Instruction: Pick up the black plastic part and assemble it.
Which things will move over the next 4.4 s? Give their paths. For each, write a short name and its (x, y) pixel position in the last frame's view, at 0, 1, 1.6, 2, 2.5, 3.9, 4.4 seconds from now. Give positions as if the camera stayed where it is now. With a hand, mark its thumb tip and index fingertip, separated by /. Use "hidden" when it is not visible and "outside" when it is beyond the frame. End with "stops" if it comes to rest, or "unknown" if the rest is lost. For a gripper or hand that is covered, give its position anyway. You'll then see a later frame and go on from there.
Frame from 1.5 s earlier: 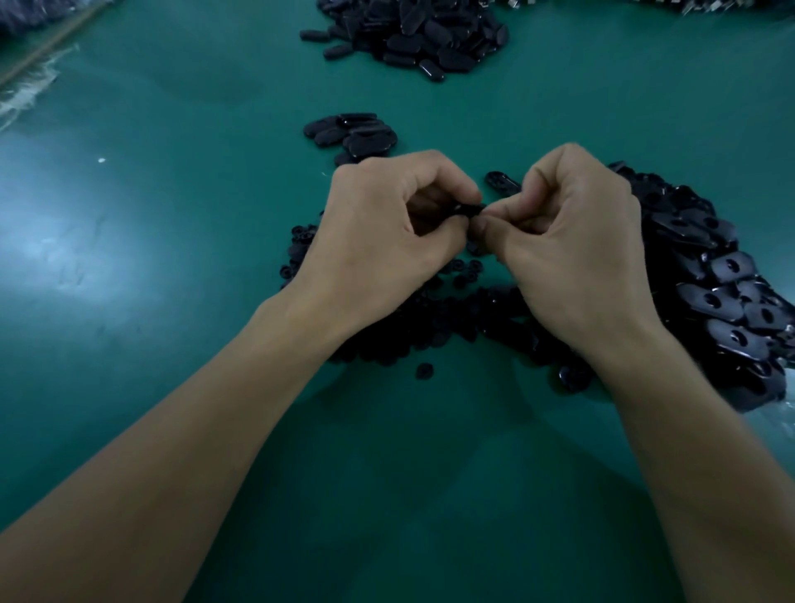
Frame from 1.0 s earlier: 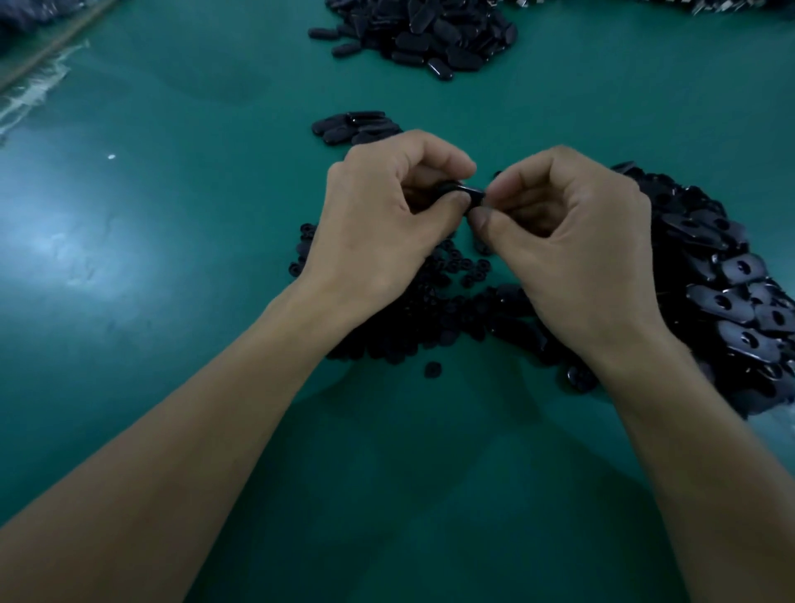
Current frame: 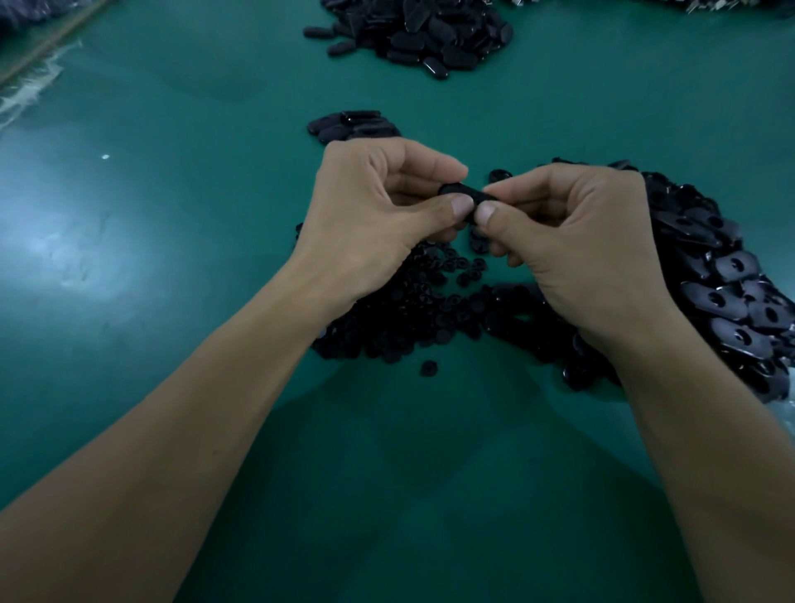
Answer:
black oval plastic shell: (466, 195) (385, 130) (375, 135) hidden hidden hidden hidden
black oval plastic shell: hidden hidden hidden (500, 187) (481, 169) (438, 152) (443, 158)
left hand: (464, 210)/(460, 186) (378, 120)/(383, 105) (381, 136)/(370, 118) (456, 144)/(462, 162) (484, 164)/(469, 163) (425, 137)/(423, 133) (424, 154)/(432, 140)
right hand: (475, 204)/(482, 196) (533, 232)/(552, 209) (548, 210)/(557, 224) (517, 185)/(517, 213) (510, 164)/(497, 183) (436, 256)/(444, 231) (442, 264)/(437, 257)

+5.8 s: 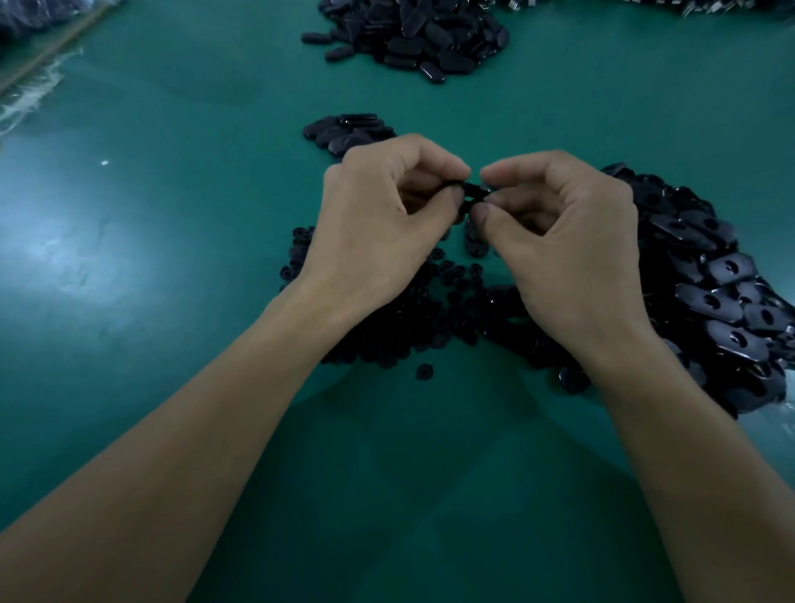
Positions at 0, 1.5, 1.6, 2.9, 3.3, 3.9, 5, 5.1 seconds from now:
black oval plastic shell: (467, 193) (474, 194) (472, 194) (470, 188) (470, 193) (462, 183) (367, 138) (366, 140)
left hand: (453, 192)/(470, 175) (462, 204)/(480, 180) (462, 202)/(479, 178) (470, 201)/(463, 171) (474, 207)/(464, 180) (455, 190)/(440, 166) (374, 134)/(364, 115) (376, 136)/(365, 114)
right hand: (473, 200)/(477, 174) (488, 195)/(520, 197) (485, 200)/(518, 203) (479, 198)/(489, 186) (482, 199)/(494, 194) (494, 184)/(484, 165) (563, 228)/(574, 213) (567, 225)/(565, 217)

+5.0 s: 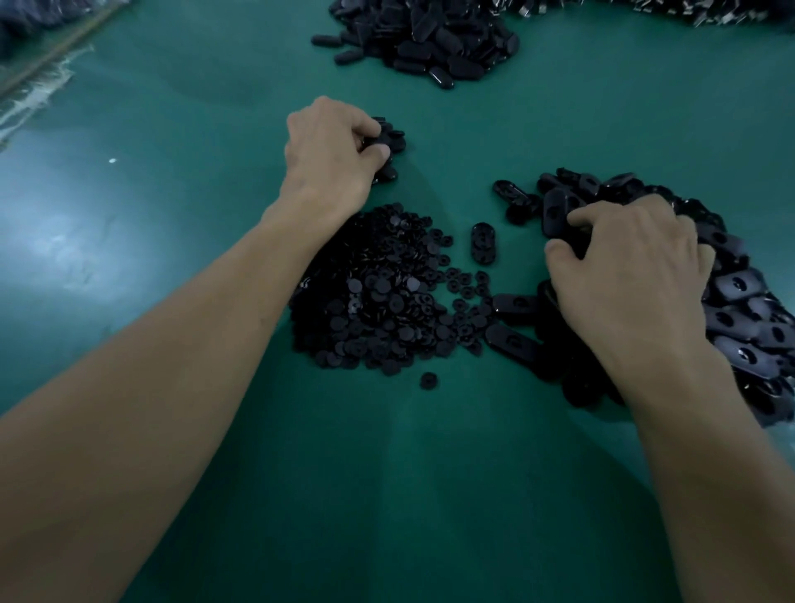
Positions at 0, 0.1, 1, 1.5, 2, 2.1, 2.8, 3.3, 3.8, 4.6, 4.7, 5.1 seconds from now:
black oval plastic shell: (375, 143) (374, 144) (344, 150) stops
black oval plastic shell: hidden hidden (495, 190) (498, 207) (447, 171) (445, 174) (444, 180) (453, 191) (466, 199) (468, 208) (477, 211) (483, 206)
small round black plastic insert: hidden hidden hidden hidden hidden hidden (469, 237) (473, 226) (477, 214) hidden hidden hidden
left hand: (382, 139)/(372, 119) (384, 141)/(374, 119) (480, 187)/(483, 181) (486, 200)/(483, 190) (426, 170)/(437, 149) (425, 171)/(436, 151) (427, 179)/(438, 159) (445, 193)/(453, 172) (466, 207)/(475, 181) (467, 222)/(481, 199) (469, 224)/(487, 199) (464, 215)/(489, 186)
right hand: (570, 238)/(582, 223) (574, 235)/(572, 227) (521, 192)/(509, 180) (510, 181)/(524, 170) (437, 273)/(444, 245) (444, 268)/(444, 245) (477, 222)/(476, 242) (488, 214)/(468, 204) (485, 211)/(478, 195) (483, 209)/(486, 201) (486, 210)/(509, 202) (494, 212)/(539, 217)

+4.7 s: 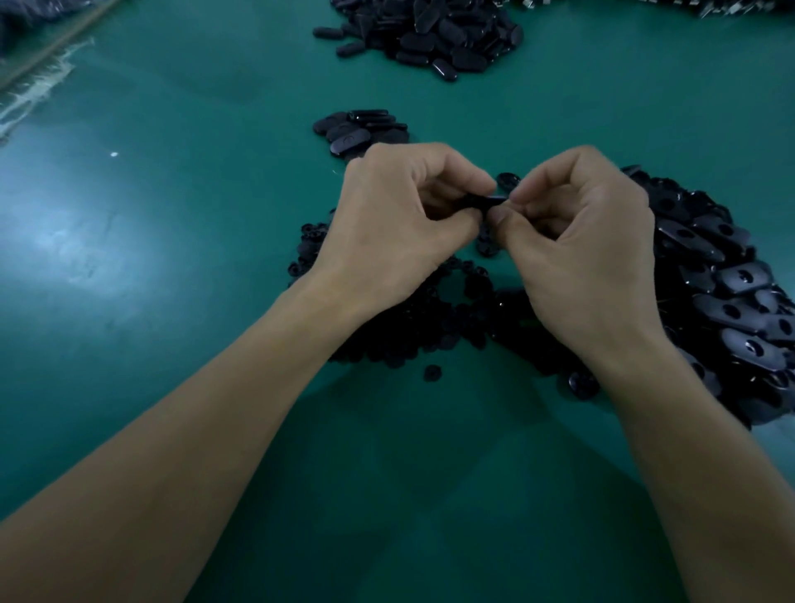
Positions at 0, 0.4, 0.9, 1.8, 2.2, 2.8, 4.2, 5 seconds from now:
black oval plastic shell: (482, 203) (488, 199) (456, 195) (479, 189) (479, 188) (481, 189) (386, 143) (348, 141)
left hand: (474, 217)/(493, 190) (468, 207)/(494, 178) (459, 195)/(474, 174) (479, 201)/(484, 168) (479, 200)/(486, 167) (481, 200)/(489, 169) (393, 145)/(378, 125) (498, 191)/(496, 165)
right hand: (491, 202)/(514, 194) (499, 204)/(545, 209) (488, 210)/(497, 210) (489, 199)/(500, 185) (489, 196)/(501, 183) (490, 195)/(499, 185) (584, 224)/(569, 223) (546, 171)/(534, 165)

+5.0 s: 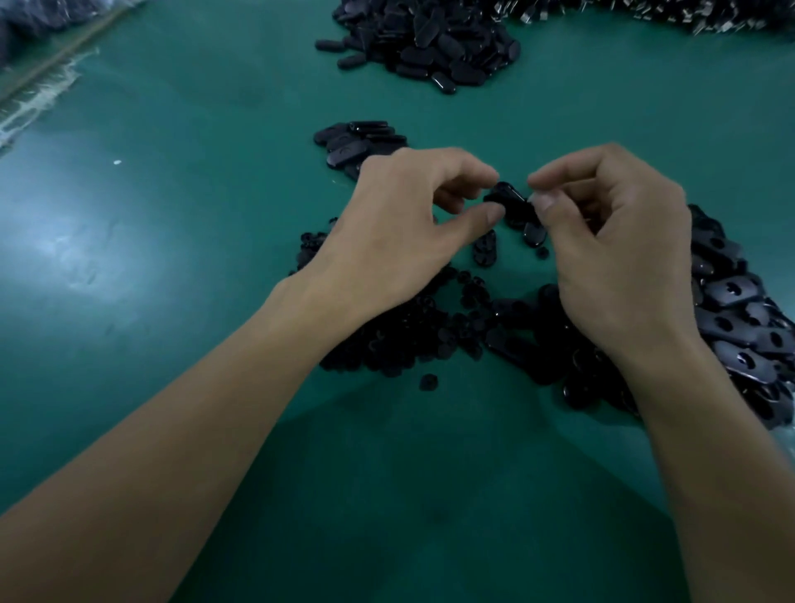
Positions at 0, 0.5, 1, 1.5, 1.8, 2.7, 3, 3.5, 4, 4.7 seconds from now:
black oval plastic shell: (513, 206) (491, 200) (448, 181) (450, 185) (444, 179) (460, 202) (480, 210) (482, 207) stops
small round black plastic insert: hidden hidden hidden (452, 274) (454, 252) hidden hidden hidden hidden hidden
left hand: (495, 203)/(493, 177) (479, 181)/(492, 197) (439, 169)/(444, 172) (433, 168)/(444, 168) (439, 171)/(438, 171) (450, 197)/(458, 180) (476, 214)/(483, 200) (475, 214)/(484, 198) (478, 212)/(491, 194) (475, 210)/(496, 184)
right hand: (542, 185)/(530, 179) (503, 199)/(509, 180) (456, 250)/(472, 222) (457, 270)/(447, 262) (465, 253)/(448, 244) (495, 208)/(483, 192) (503, 196)/(509, 181) (499, 196)/(532, 194) (507, 199)/(539, 199) (504, 203)/(548, 214)

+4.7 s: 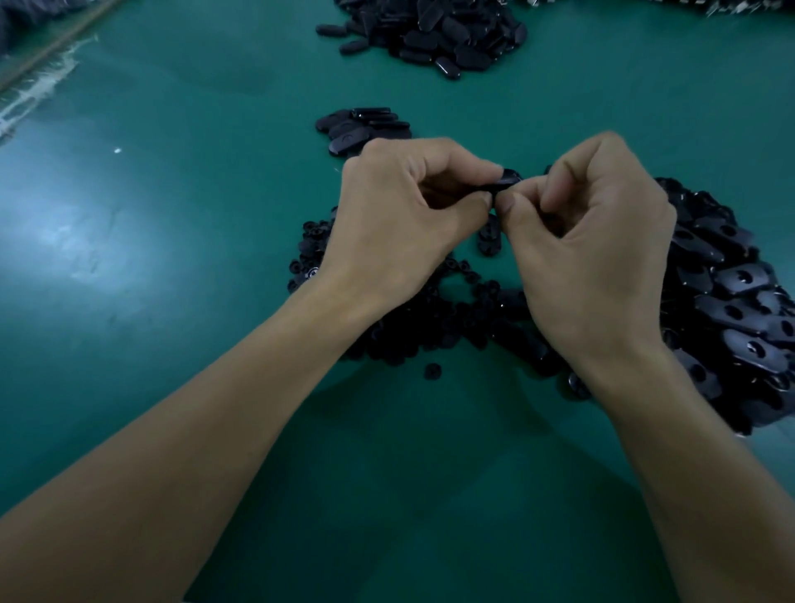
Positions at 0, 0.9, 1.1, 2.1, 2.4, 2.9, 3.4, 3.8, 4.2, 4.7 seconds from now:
black oval plastic shell: (489, 189) (481, 189) (485, 190) (480, 183) (472, 177) (485, 191) (483, 197) (490, 201) (488, 197) (493, 195)
left hand: (479, 197)/(502, 169) (475, 198)/(489, 172) (477, 201)/(495, 173) (466, 191)/(480, 171) (460, 181)/(470, 163) (475, 196)/(489, 168) (472, 205)/(487, 184) (477, 203)/(493, 182) stops
right hand: (509, 189)/(554, 199) (498, 200)/(540, 196) (502, 195)/(533, 185) (524, 189)/(495, 162) (525, 177)/(505, 172) (515, 186)/(490, 159) (509, 206)/(495, 195) (505, 202)/(525, 187) (504, 195)/(537, 190) (508, 195)/(546, 193)

